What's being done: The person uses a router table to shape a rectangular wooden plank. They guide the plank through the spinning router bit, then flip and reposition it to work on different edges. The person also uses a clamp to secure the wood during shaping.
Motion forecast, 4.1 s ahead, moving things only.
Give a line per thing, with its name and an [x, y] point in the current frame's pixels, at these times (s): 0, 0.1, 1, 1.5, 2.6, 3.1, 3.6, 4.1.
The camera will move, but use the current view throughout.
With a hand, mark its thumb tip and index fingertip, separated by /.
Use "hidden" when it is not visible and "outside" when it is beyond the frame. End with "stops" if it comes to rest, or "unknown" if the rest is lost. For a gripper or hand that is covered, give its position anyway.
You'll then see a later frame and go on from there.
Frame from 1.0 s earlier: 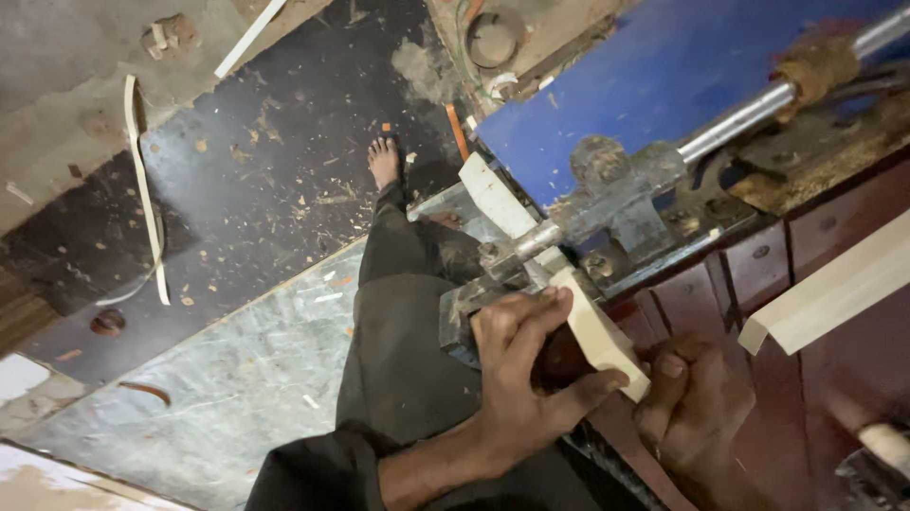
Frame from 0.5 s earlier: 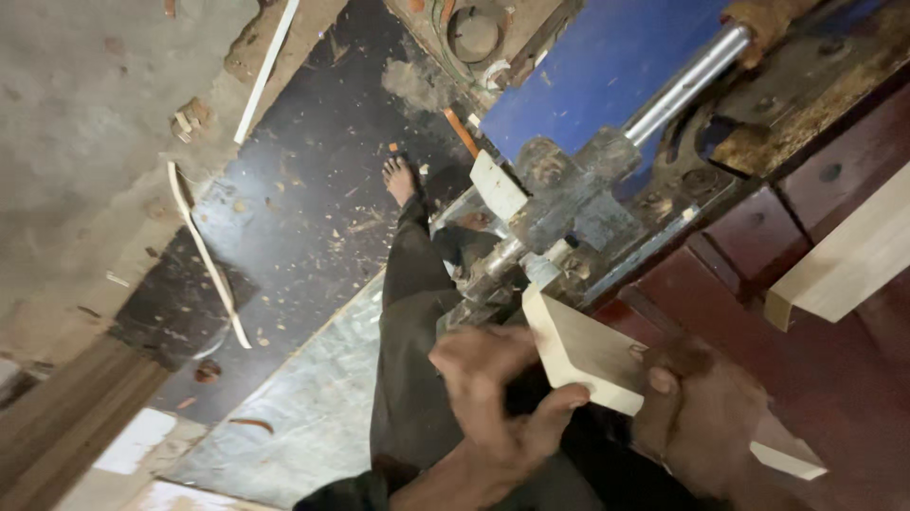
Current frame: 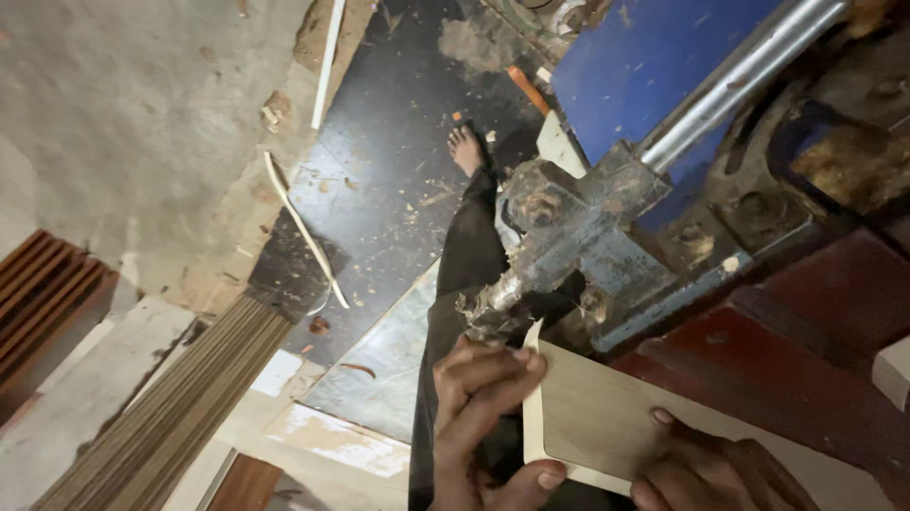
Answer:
pale rectangular wooden plank: [668, 433] [665, 432] [677, 415] [682, 424] [582, 221] [757, 401] [729, 318] [726, 338]
left hand: [566, 475]/[532, 369] [568, 466]/[538, 396] [434, 446]/[510, 361] [448, 303]/[714, 289] outside [825, 508]/outside [547, 225]/[584, 169] [616, 225]/[599, 203]
right hand: [636, 482]/[654, 481] [646, 482]/[659, 471] [647, 461]/[659, 460] [671, 414]/[684, 413] [711, 307]/[752, 287] [784, 456]/outside [702, 352]/[824, 305] [707, 361]/[822, 340]

